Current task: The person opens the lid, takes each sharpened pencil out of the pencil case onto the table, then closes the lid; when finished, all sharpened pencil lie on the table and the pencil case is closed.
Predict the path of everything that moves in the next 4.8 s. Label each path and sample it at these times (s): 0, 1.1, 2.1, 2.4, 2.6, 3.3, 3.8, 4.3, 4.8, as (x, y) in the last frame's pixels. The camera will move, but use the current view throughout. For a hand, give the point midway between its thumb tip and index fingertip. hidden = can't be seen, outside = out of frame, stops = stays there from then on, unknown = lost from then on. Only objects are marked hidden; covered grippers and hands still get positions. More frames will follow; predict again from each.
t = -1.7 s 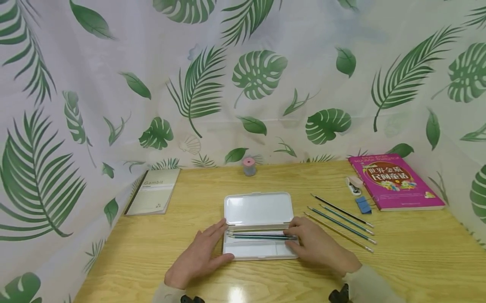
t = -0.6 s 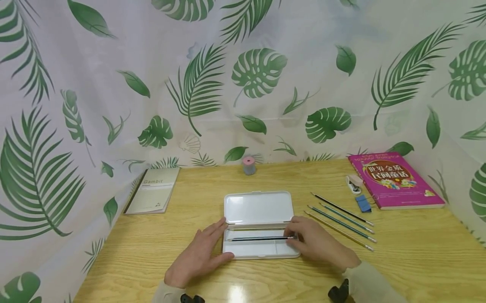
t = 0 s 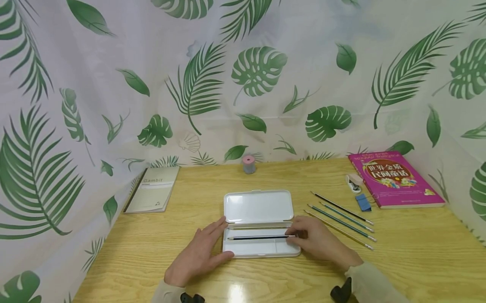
black pencil: (262, 237) (280, 231) (333, 235) (336, 236) (336, 237) (326, 238) stops
right hand: (290, 231) (311, 228) (361, 238) (361, 241) (361, 241) (360, 236) (331, 225) (304, 221) (286, 228)

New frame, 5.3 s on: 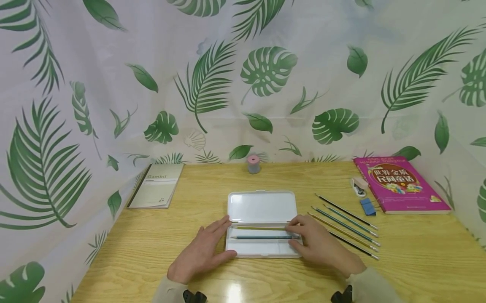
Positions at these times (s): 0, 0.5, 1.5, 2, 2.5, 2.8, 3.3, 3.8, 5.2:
yellow pencil: (264, 229) (263, 234) (265, 238) (268, 236) (270, 233) (282, 230) (323, 232) (340, 241) (351, 253)
right hand: (290, 228) (290, 231) (293, 233) (293, 229) (298, 228) (308, 228) (346, 236) (361, 245) (334, 235)

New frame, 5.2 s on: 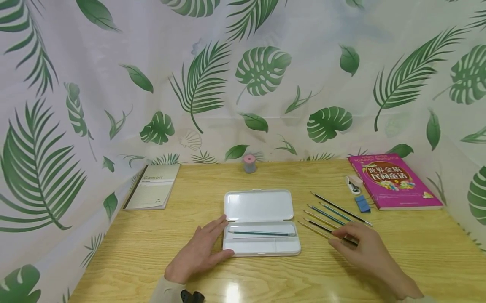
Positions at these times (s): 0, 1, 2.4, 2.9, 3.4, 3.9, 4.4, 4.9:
teal blue pencil: (262, 233) (261, 233) (261, 236) (261, 235) (270, 227) (288, 225) (323, 232) (339, 241)
right hand: (330, 232) (288, 226) (290, 231) (290, 230) (300, 228) (315, 228) (348, 239) (361, 249)

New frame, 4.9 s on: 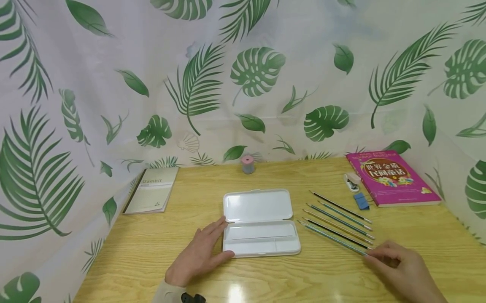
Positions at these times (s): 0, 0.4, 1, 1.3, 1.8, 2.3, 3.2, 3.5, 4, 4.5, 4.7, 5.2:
teal blue pencil: (335, 239) (333, 244) (333, 245) (333, 245) (362, 259) stops
right hand: (361, 247) (359, 251) (358, 252) (358, 252) (353, 240) (314, 225) (285, 227) (287, 230) (287, 231) (288, 230) (287, 230) (292, 226)

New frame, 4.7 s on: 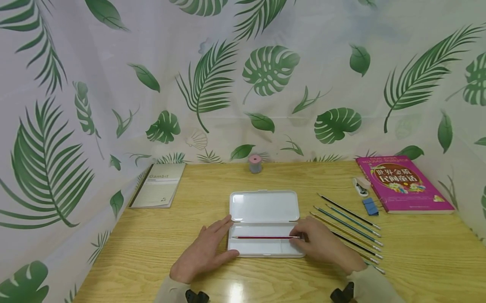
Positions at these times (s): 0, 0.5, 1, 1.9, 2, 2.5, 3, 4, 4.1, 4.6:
red pencil: (266, 237) (272, 231) (287, 231) (351, 251) (350, 251) (348, 258) (348, 259) (343, 256) stops
right hand: (294, 232) (299, 228) (310, 229) (375, 257) (373, 256) (370, 263) (370, 267) (354, 241) (346, 236) (324, 216)

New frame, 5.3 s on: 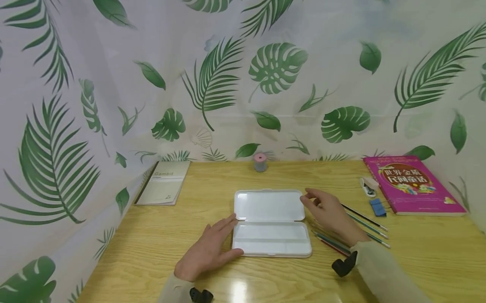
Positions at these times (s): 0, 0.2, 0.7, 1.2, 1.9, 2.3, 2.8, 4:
white plastic pencil case: (271, 224) (271, 223) (271, 223) (271, 224) (272, 233) (273, 238) stops
right hand: (306, 190) (303, 189) (304, 189) (306, 191) (311, 208) (313, 221) (312, 233) (307, 230)

